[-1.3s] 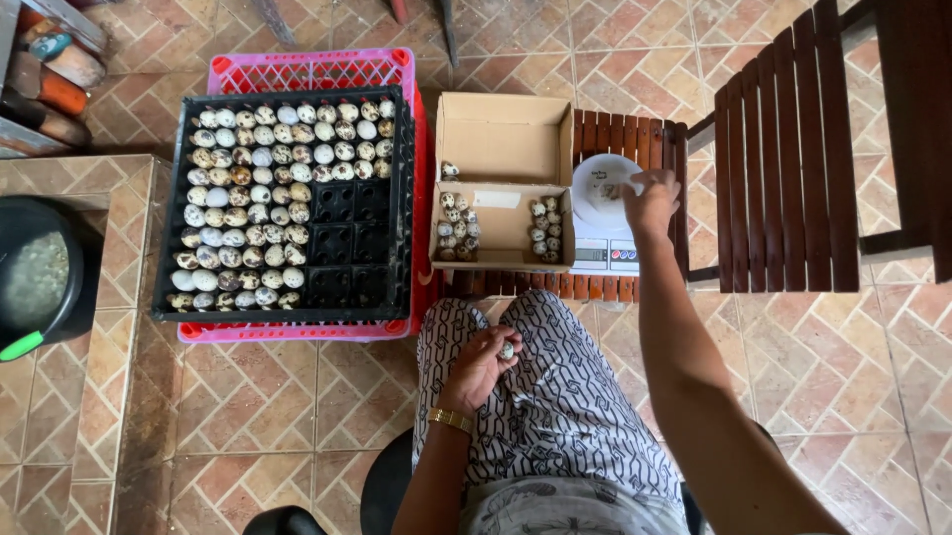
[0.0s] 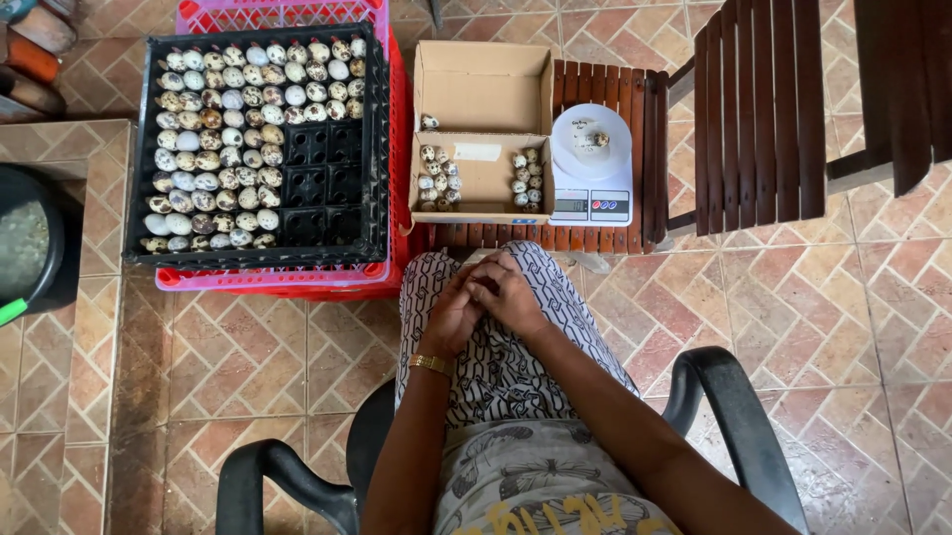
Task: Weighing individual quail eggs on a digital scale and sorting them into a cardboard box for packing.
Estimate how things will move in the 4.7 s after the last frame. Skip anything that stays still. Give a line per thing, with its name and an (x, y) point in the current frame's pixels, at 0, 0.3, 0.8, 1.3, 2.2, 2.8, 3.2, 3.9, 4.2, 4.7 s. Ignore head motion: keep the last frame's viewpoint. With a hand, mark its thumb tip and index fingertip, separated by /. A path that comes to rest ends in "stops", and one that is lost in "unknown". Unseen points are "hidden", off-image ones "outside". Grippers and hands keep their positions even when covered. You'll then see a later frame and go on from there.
speckled quail egg: (601, 140) (601, 140) (601, 140) (601, 140) (601, 140) (604, 133) (599, 136) (517, 147) (459, 149) (454, 142)
left hand: (472, 276)/(479, 268) (472, 276)/(479, 268) (474, 277)/(480, 269) (474, 276)/(482, 268) (476, 276)/(482, 266) (482, 272)/(490, 262) (485, 269)/(491, 257) (486, 269)/(491, 259) (478, 269)/(486, 253) (476, 263)/(482, 248)
right hand: (466, 287)/(472, 273) (466, 286)/(472, 274) (468, 284)/(473, 274) (469, 280)/(474, 270) (633, 147)/(639, 147) (607, 145)/(617, 137) (602, 145)/(619, 139) (506, 151)/(514, 144) (458, 152)/(470, 158) (459, 151)/(461, 149)

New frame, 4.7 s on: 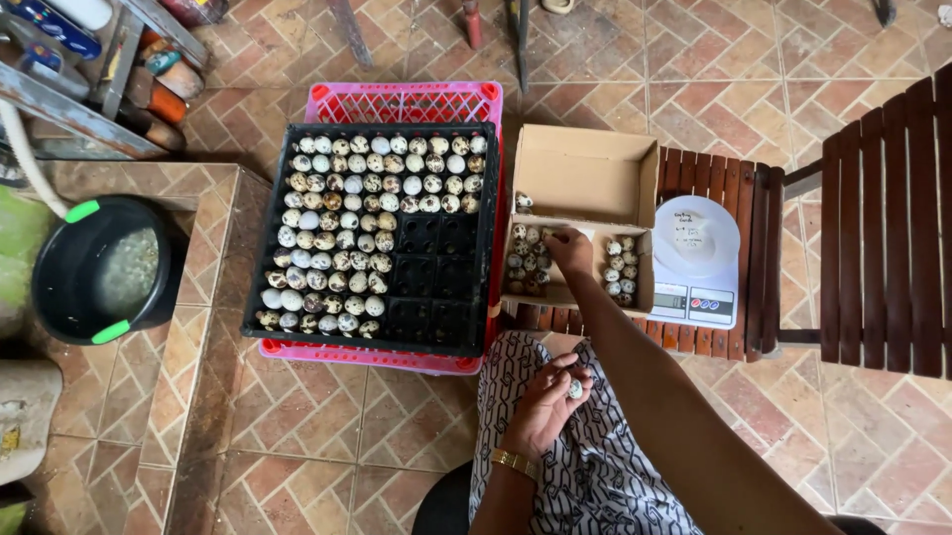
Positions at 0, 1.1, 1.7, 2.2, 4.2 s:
speckled quail egg: (576, 389) (579, 400) (708, 252) (702, 251) (721, 270)
right hand: (547, 240)/(548, 236) (567, 405)/(576, 384) (699, 250)/(711, 249) (699, 244)/(715, 242) (578, 379)/(580, 370)

